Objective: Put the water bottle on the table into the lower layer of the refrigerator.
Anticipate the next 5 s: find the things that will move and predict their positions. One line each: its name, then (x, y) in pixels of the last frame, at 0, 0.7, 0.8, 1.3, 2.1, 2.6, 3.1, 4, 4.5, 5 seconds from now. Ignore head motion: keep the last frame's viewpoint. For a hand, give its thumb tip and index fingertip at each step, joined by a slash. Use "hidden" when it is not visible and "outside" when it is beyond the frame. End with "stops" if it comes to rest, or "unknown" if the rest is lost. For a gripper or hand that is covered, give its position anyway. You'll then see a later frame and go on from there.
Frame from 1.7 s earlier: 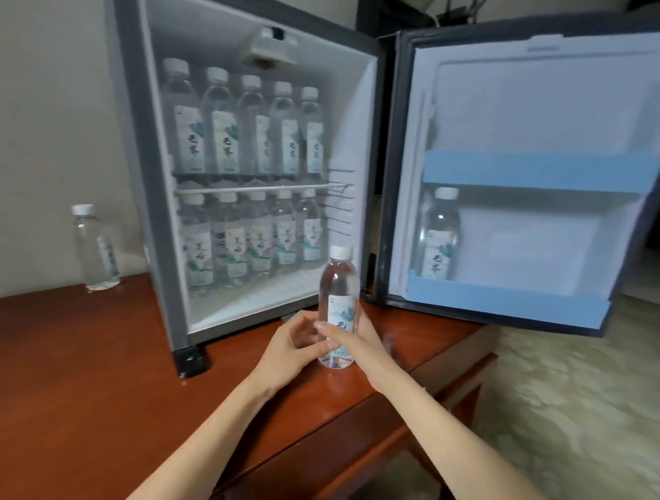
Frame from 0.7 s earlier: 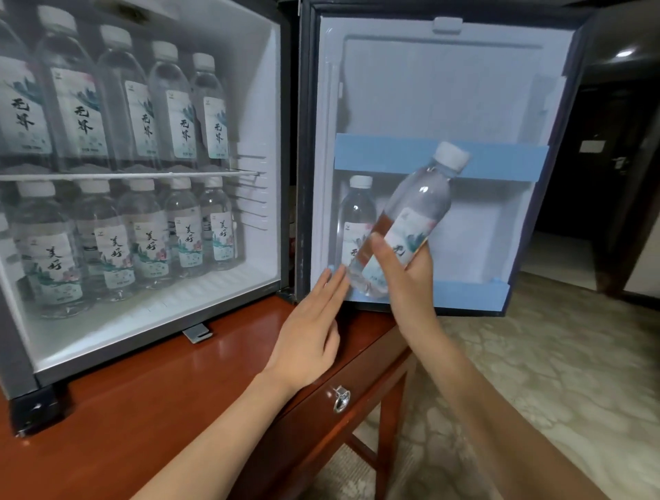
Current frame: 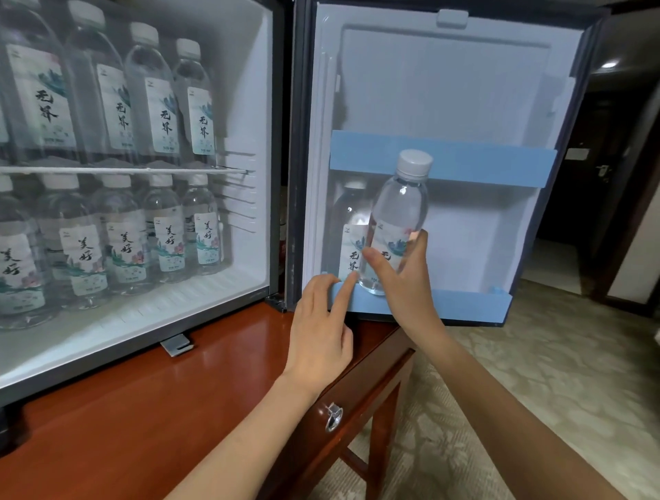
clear water bottle with white cap: (395, 225) (381, 237) (387, 235) (389, 238) (387, 246) stops
left hand: (337, 326)/(347, 273) (334, 326)/(347, 275) (334, 325)/(347, 275) (330, 331)/(346, 277) (306, 356)/(316, 295) (124, 431)/(144, 377) outside outside outside outside
right hand: (363, 251)/(388, 232) (360, 263)/(392, 238) (363, 259)/(395, 240) (364, 255)/(398, 248) (363, 306)/(407, 272) (194, 410)/(186, 398) outside outside outside outside

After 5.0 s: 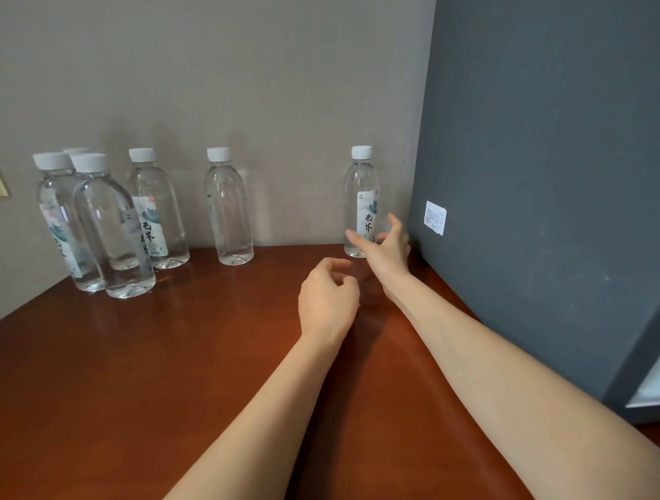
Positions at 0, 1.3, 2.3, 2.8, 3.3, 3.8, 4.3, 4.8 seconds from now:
clear water bottle with white cap: (361, 203) (367, 240) (452, 327) (468, 339) (579, 427) hidden hidden hidden
left hand: (347, 282)/(355, 265) (353, 297)/(351, 259) (472, 361)/(442, 328) (493, 381)/(454, 337) outside/(561, 431) unknown
right hand: (345, 232)/(389, 215) (348, 292)/(366, 265) (459, 319)/(420, 325) (454, 340)/(433, 322) (634, 462)/(522, 390) unknown

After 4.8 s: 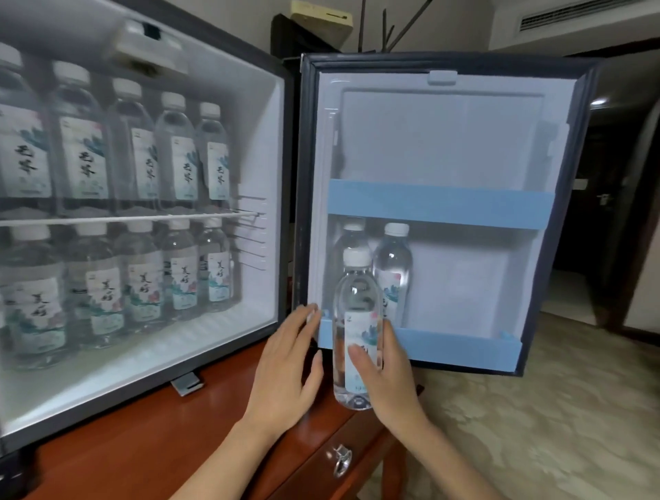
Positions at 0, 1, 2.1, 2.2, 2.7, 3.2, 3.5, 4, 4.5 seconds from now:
clear water bottle with white cap: (358, 330) (432, 263) (432, 285) (432, 283) (435, 287) (435, 287) (435, 287) hidden hidden
left hand: (320, 349)/(320, 310) (360, 366)/(384, 328) (358, 367)/(384, 328) (358, 368)/(384, 328) (353, 374)/(382, 334) (319, 396)/(344, 351) (208, 417)/(233, 357) outside unknown
right hand: (339, 346)/(352, 322) (409, 281)/(438, 258) (418, 286)/(437, 295) (413, 291)/(439, 294) (413, 308)/(463, 281) (356, 372)/(375, 332) (233, 387)/(217, 365) outside outside

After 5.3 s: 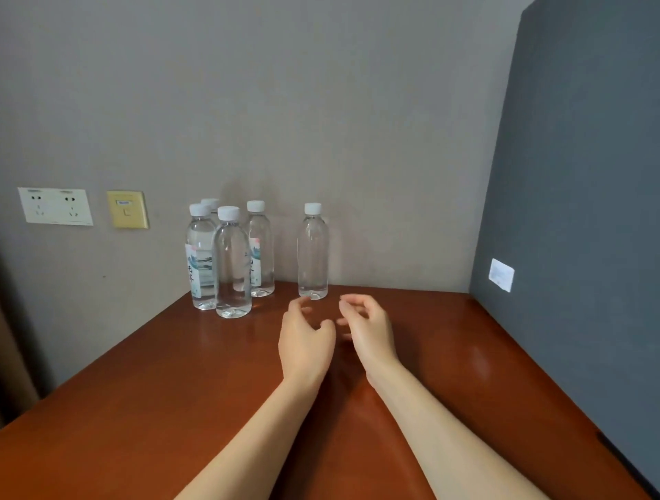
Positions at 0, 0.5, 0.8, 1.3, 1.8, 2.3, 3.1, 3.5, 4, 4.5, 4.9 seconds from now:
clear water bottle with white cap: (312, 253) (312, 253) (316, 251) (331, 268) (349, 317) (391, 378) (400, 375) (408, 400) outside hidden hidden
left hand: (325, 320)/(311, 294) (327, 272)/(296, 256) (331, 271)/(304, 257) (347, 303)/(335, 274) (359, 361)/(342, 316) (397, 424)/(383, 358) (401, 417)/(376, 360) (391, 412)/(379, 395) outside/(441, 493) outside outside
right hand: (340, 304)/(337, 300) (337, 257)/(330, 257) (334, 253)/(320, 261) (340, 263)/(324, 271) (353, 314)/(339, 316) (364, 375)/(371, 363) (354, 379)/(375, 360) (381, 376)/(387, 363) outside/(433, 477) outside outside

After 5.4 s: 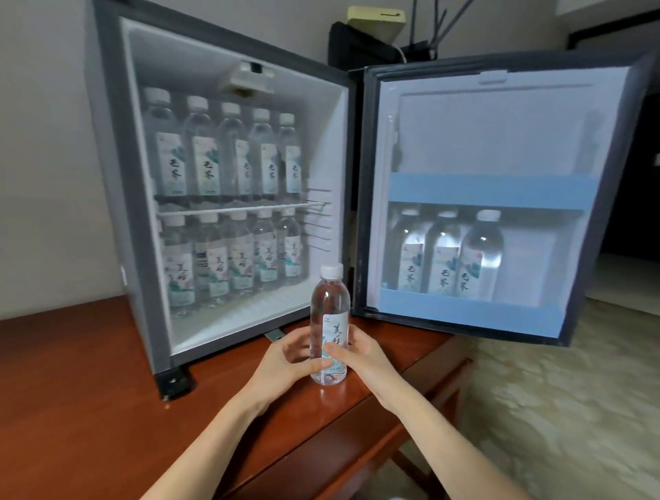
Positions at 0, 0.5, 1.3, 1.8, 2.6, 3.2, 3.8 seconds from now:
clear water bottle with white cap: (330, 326) (361, 327) (545, 258) (566, 258) (519, 261) (521, 267) (522, 270)
left hand: (329, 364)/(327, 329) (360, 368)/(361, 332) (478, 324)/(468, 276) (477, 330)/(478, 274) (467, 336)/(477, 282) (464, 338)/(476, 284) (462, 346)/(475, 284)
right hand: (319, 346)/(322, 325) (354, 349)/(356, 332) (532, 278)/(527, 268) (544, 278)/(551, 267) (507, 281)/(525, 260) (503, 276)/(523, 272) (501, 282)/(544, 252)

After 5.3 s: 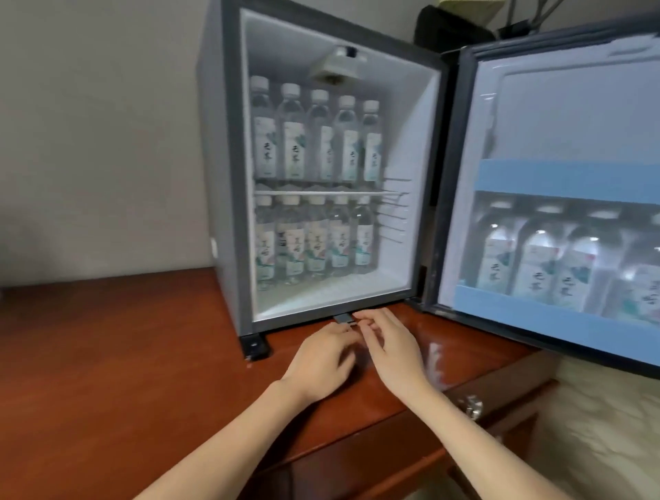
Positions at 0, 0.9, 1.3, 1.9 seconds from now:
left hand: (349, 353)/(363, 347) outside outside outside
right hand: (364, 323)/(354, 318) (14, 357)/outside (12, 348)/outside outside

